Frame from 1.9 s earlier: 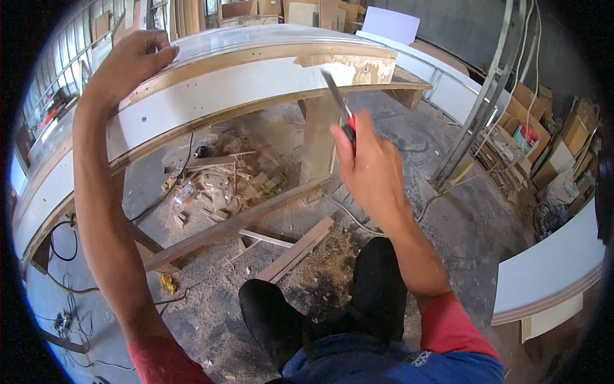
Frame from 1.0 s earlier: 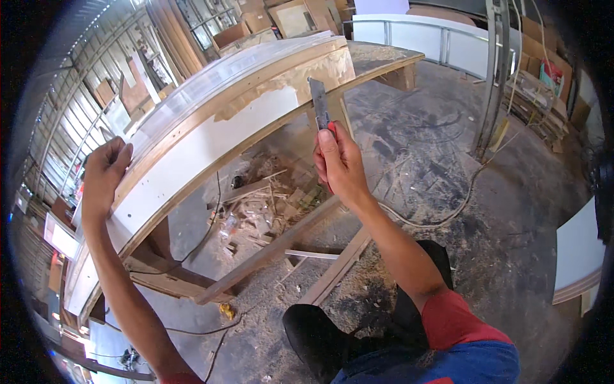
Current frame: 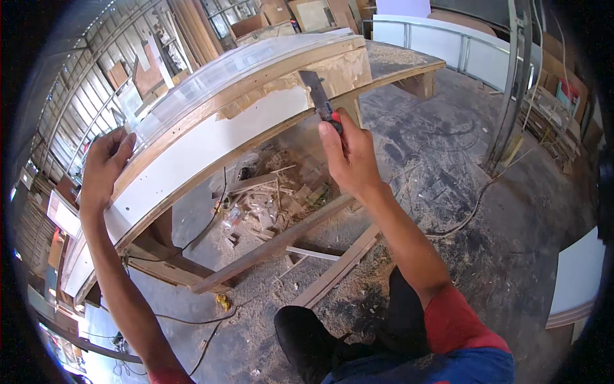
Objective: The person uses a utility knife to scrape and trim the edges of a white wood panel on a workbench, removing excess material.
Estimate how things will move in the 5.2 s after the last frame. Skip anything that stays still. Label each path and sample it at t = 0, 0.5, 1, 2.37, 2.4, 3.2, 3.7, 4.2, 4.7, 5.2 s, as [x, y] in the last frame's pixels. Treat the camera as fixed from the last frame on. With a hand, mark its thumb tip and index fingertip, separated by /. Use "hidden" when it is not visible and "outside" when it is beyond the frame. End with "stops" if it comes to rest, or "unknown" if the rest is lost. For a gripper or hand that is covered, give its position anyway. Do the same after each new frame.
red and black utility knife: [328, 115] [347, 134] [317, 186] [339, 134] [341, 138] [330, 113] [333, 121] [333, 186] [293, 202] [328, 117]
right hand: [318, 127]/[326, 131] [338, 144]/[338, 148] [320, 187]/[327, 178] [327, 137]/[334, 137] [329, 143]/[336, 142] [320, 127]/[334, 124] [329, 135]/[337, 130] [331, 186]/[337, 176] [295, 199]/[299, 188] [317, 133]/[332, 127]

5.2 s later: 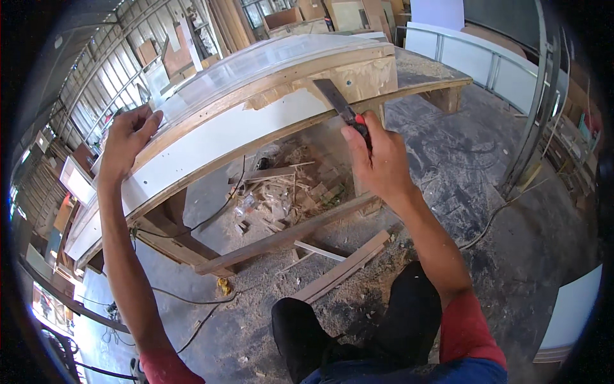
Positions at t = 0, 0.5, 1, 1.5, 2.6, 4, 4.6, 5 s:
red and black utility knife: [353, 119] [376, 157] [362, 136] [377, 107] [364, 112] [359, 125] [348, 131] [346, 118]
left hand: [157, 116]/[146, 135] [160, 114]/[146, 133] [160, 113]/[149, 129] [158, 111]/[143, 132] [158, 109]/[149, 120] [163, 115]/[149, 133] stops
right hand: [340, 133]/[355, 130] [370, 162]/[378, 156] [354, 147]/[363, 141] [360, 125]/[368, 121] [353, 121]/[363, 116] [350, 137]/[358, 137] [336, 141]/[348, 139] [335, 129]/[350, 126]

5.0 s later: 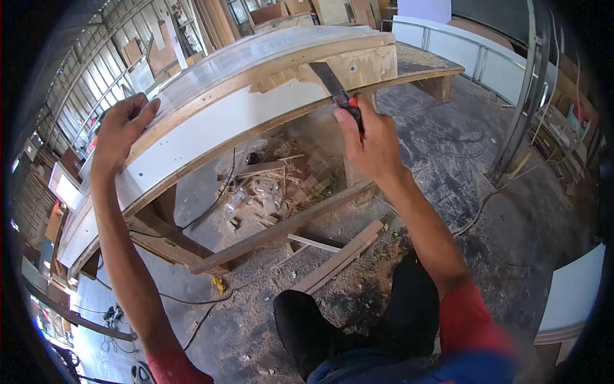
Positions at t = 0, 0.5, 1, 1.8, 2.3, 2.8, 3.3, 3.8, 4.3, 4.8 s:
red and black utility knife: [346, 103] [360, 109] [353, 139] [351, 173] [347, 101] [344, 150] [346, 123] [359, 208] [350, 204] [350, 206]
left hand: [154, 103]/[142, 123] [157, 101]/[144, 120] [156, 101]/[140, 121] [158, 97]/[145, 115] [157, 97]/[144, 114] [158, 99]/[148, 105] [157, 97]/[146, 114] [130, 93]/[132, 91] [318, 81]/[297, 45] [343, 46]/[311, 39]
right hand: [336, 113]/[349, 111] [350, 118]/[356, 115] [340, 150]/[349, 145] [340, 179]/[344, 174] [337, 110]/[345, 114] [343, 159]/[353, 150] [325, 155]/[331, 147] [357, 208]/[348, 211] [353, 208]/[349, 206] [349, 208]/[347, 205]

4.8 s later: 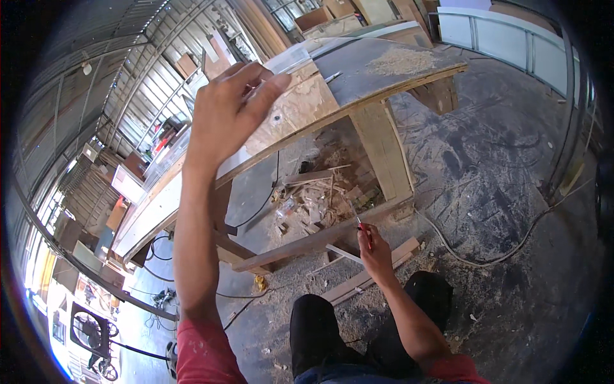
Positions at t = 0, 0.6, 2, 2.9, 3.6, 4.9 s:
red and black utility knife: [364, 229] [339, 171] [335, 149] [341, 150] [339, 148] [353, 135]
left hand: [284, 86]/[265, 82] [278, 148]/[269, 75] [305, 131]/[275, 75] [298, 130]/[270, 74] [297, 140]/[266, 76] [301, 133]/[264, 84]
right hand: [360, 232]/[363, 228] [336, 186]/[346, 162] [331, 163]/[341, 148] [339, 162]/[348, 145] [339, 162]/[346, 143] [359, 148]/[351, 126]

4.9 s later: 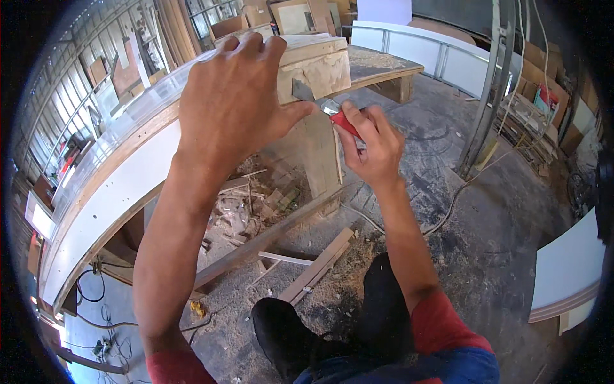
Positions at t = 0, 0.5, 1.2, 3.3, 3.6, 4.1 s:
red and black utility knife: [337, 114] [344, 108] [345, 112] [323, 121] [430, 96] [331, 127]
left hand: [297, 106]/[273, 49] [303, 101]/[272, 47] [303, 104]/[270, 50] [305, 101]/[275, 46] [319, 99]/[276, 45] [305, 109]/[279, 43]
right hand: [338, 128]/[341, 104] [352, 120]/[350, 99] [347, 127]/[356, 100] [313, 134]/[331, 116] [409, 108]/[423, 101] [324, 141]/[339, 128]

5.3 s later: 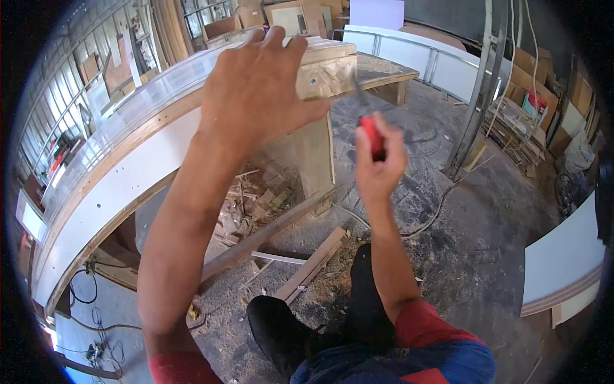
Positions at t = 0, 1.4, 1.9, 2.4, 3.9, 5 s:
red and black utility knife: [367, 122] [428, 107] [400, 142] [373, 90] [369, 79] [357, 133]
left hand: [320, 96]/[296, 43] [303, 97]/[291, 45] [309, 91]/[317, 80] [161, 84]/[160, 61] [130, 100]/[131, 107] [129, 105]/[132, 111]
right hand: [361, 128]/[376, 115] [427, 107]/[431, 102] [396, 148]/[391, 141] [364, 90]/[375, 91] [356, 83]/[371, 84] [341, 132]/[355, 132]

